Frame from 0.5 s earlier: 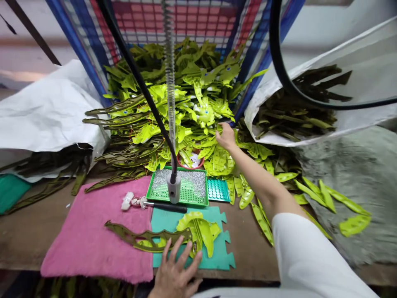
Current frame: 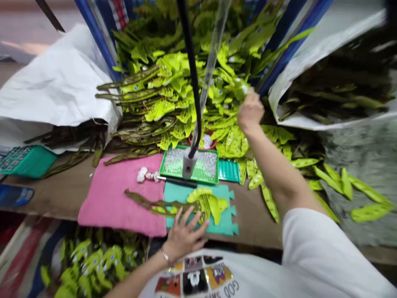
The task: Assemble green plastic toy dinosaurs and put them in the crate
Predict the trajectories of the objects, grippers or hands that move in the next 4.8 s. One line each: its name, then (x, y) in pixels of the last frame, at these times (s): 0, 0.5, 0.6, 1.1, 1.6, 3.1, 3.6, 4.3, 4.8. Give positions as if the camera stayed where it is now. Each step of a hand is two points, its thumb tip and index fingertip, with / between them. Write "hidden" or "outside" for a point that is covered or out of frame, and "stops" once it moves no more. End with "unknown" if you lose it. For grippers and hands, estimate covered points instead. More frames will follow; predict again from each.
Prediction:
green dinosaur half-shell with olive lattice limb: (185, 205) (189, 206) (178, 206) (166, 204) (164, 203) (159, 205) (146, 198) (162, 193) (158, 197)
green dinosaur head shell with blue eye: (239, 87) (315, 228) (254, 231) (208, 212) (208, 209) (205, 206) (203, 197) (191, 200) (205, 202)
left hand: (207, 236)/(209, 222) (206, 241)/(210, 222) (207, 241)/(210, 223) (205, 241)/(206, 227) (195, 244)/(201, 233) (188, 216)/(189, 205) (184, 206)/(186, 192) (158, 199)/(160, 186) (158, 204)/(160, 195)
right hand: (248, 101)/(251, 90) (329, 244)/(318, 222) (275, 241)/(283, 236) (234, 216)/(223, 206) (231, 211)/(228, 201) (220, 204)/(219, 196) (212, 217)/(214, 195) (186, 210)/(180, 196) (163, 206)/(158, 198)

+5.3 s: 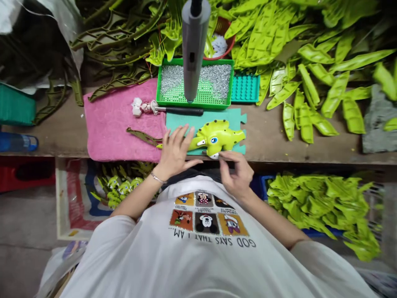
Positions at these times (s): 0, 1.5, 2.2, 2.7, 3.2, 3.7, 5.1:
green dinosaur half-shell with olive lattice limb: (155, 142) (159, 132) (158, 133) (158, 133) (159, 135) (158, 136) (130, 116)
green dinosaur head shell with blue eye: (213, 138) (204, 134) (205, 134) (205, 133) (206, 135) (204, 142) (184, 133)
long olive lattice limb: hidden hidden (349, 47) (237, 121) (295, 74) (324, 105) (260, 123)
left hand: (203, 162)/(194, 129) (205, 154)/(207, 120) (207, 156)/(206, 120) (208, 155)/(206, 119) (209, 155)/(206, 121) (205, 158)/(207, 129) (186, 152)/(177, 140)
right hand: (221, 163)/(219, 155) (267, 92)/(258, 90) (360, 51)/(357, 45) (256, 152)/(260, 137) (265, 135)/(279, 113) (243, 135)/(233, 125) (216, 138)/(212, 129)

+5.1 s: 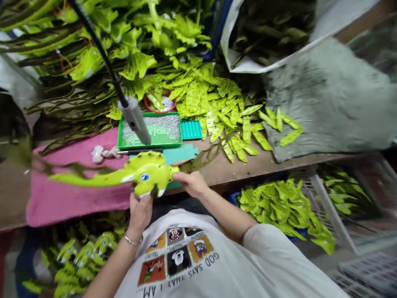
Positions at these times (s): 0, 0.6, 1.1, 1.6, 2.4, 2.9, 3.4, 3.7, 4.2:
green dinosaur half-shell with olive lattice limb: (87, 170) (87, 166) (82, 163) (80, 172) (66, 177) (71, 173) (69, 168) (58, 167) (85, 161)
green dinosaur head shell with blue eye: (145, 175) (135, 177) (135, 174) (131, 178) (122, 179) (122, 179) (121, 179) (111, 185) (118, 179)
long olive lattice limb: (202, 159) (195, 165) (191, 165) (183, 168) (179, 161) (180, 168) (184, 175) (187, 177) (192, 174)
short olive handle cover: hidden (245, 133) (243, 133) (215, 147) (150, 179) (149, 183) (148, 185) (149, 190) (149, 186)
left hand: (148, 194)/(141, 181) (147, 186)/(142, 176) (147, 185)/(141, 171) (142, 191)/(140, 177) (140, 191)/(138, 175) (142, 187)/(137, 177) (140, 190)/(139, 183) (136, 192)/(131, 190) (154, 200)/(158, 199)
right hand: (170, 176)/(170, 167) (221, 135)/(225, 127) (236, 134)/(241, 125) unknown

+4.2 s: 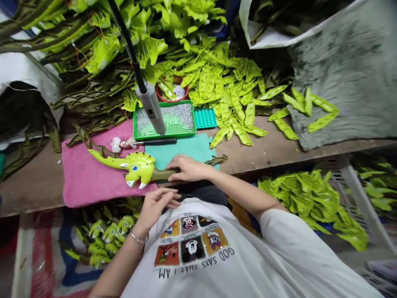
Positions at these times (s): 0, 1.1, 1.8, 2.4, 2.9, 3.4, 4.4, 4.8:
green dinosaur half-shell with olive lattice limb: (105, 151) (106, 170) (107, 170) (107, 164) (105, 162) (100, 165) (102, 171) (102, 171)
long olive lattice limb: (208, 163) (205, 147) (201, 150) (196, 151) (198, 148) (191, 152) stops
short olive handle cover: (164, 175) (178, 167) (181, 167) hidden hidden (166, 167) (168, 172) (167, 171)
green pod-shaped shell: hidden (203, 158) (198, 156) (196, 156) (194, 155) (190, 159) hidden hidden
green pod-shaped shell: hidden (273, 93) (273, 93) (273, 93) (276, 90) (244, 91) (185, 163) (185, 162)
left hand: (171, 188)/(174, 187) (186, 172)/(181, 155) (183, 172)/(183, 157) (181, 171)/(179, 156) (186, 163)/(181, 153) (164, 156)/(164, 146) (181, 151)/(180, 158) (186, 154)/(185, 165)
right hand: (170, 174)/(168, 170) (193, 168)/(195, 154) (191, 169)/(193, 157) (204, 159)/(202, 152) (257, 106)/(256, 100) (244, 98)/(246, 91) (193, 163)/(188, 158) (191, 163)/(187, 159)

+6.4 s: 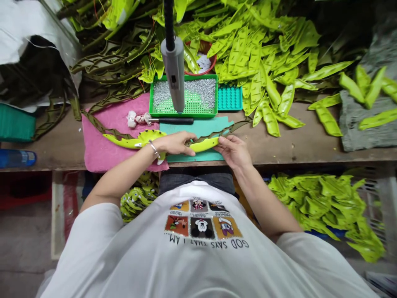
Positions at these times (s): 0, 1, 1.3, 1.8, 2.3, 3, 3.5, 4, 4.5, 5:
green dinosaur half-shell with olive lattice limb: (118, 134) (116, 135) (117, 137) (130, 128) (135, 144) (146, 142) stops
green dinosaur head shell with blue eye: (148, 140) (142, 147) (140, 147) (174, 141) (182, 145) (178, 143) stops
long olive lattice limb: (214, 135) (211, 144) (204, 145) (226, 134) (231, 129) (243, 121) stops
short olive handle cover: hidden (185, 154) (174, 155) (202, 144) (211, 142) stops
green pod-shaped shell: (205, 145) (200, 149) (189, 153) (225, 139) (232, 133) (243, 129) stops
left hand: (197, 155)/(196, 147) (180, 153)/(186, 128) (172, 158)/(179, 143) (157, 149)/(161, 131) (168, 146)/(168, 133) (188, 121)/(192, 117) (181, 137)/(188, 133) (169, 150)/(177, 144) (169, 155)/(175, 149) (157, 159)/(160, 152)
right hand: (220, 138)/(226, 141) (191, 153)/(186, 142) (193, 157)/(188, 147) (225, 121)/(217, 118) (206, 105)/(204, 109) (195, 119)/(191, 119) (193, 134)/(191, 129) (195, 136)/(193, 136) (183, 155)/(177, 153) (174, 147)/(172, 148)

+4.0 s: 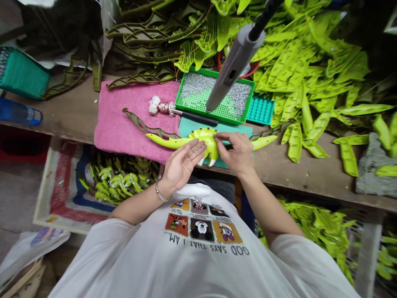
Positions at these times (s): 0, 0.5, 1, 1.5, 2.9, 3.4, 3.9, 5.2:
left hand: (189, 146)/(199, 142) (188, 152)/(196, 147) (174, 152)/(180, 145) (172, 151)/(179, 145) (139, 154)/(144, 142) (139, 153)/(143, 139) (163, 149)/(168, 136) (188, 156)/(189, 146)
right hand: (218, 139)/(215, 137) (204, 155)/(197, 151) (194, 144)/(192, 144) (186, 151)/(184, 150) (154, 140)/(151, 135) (153, 140)/(149, 136) (185, 148)/(186, 144) (192, 159)/(192, 159)

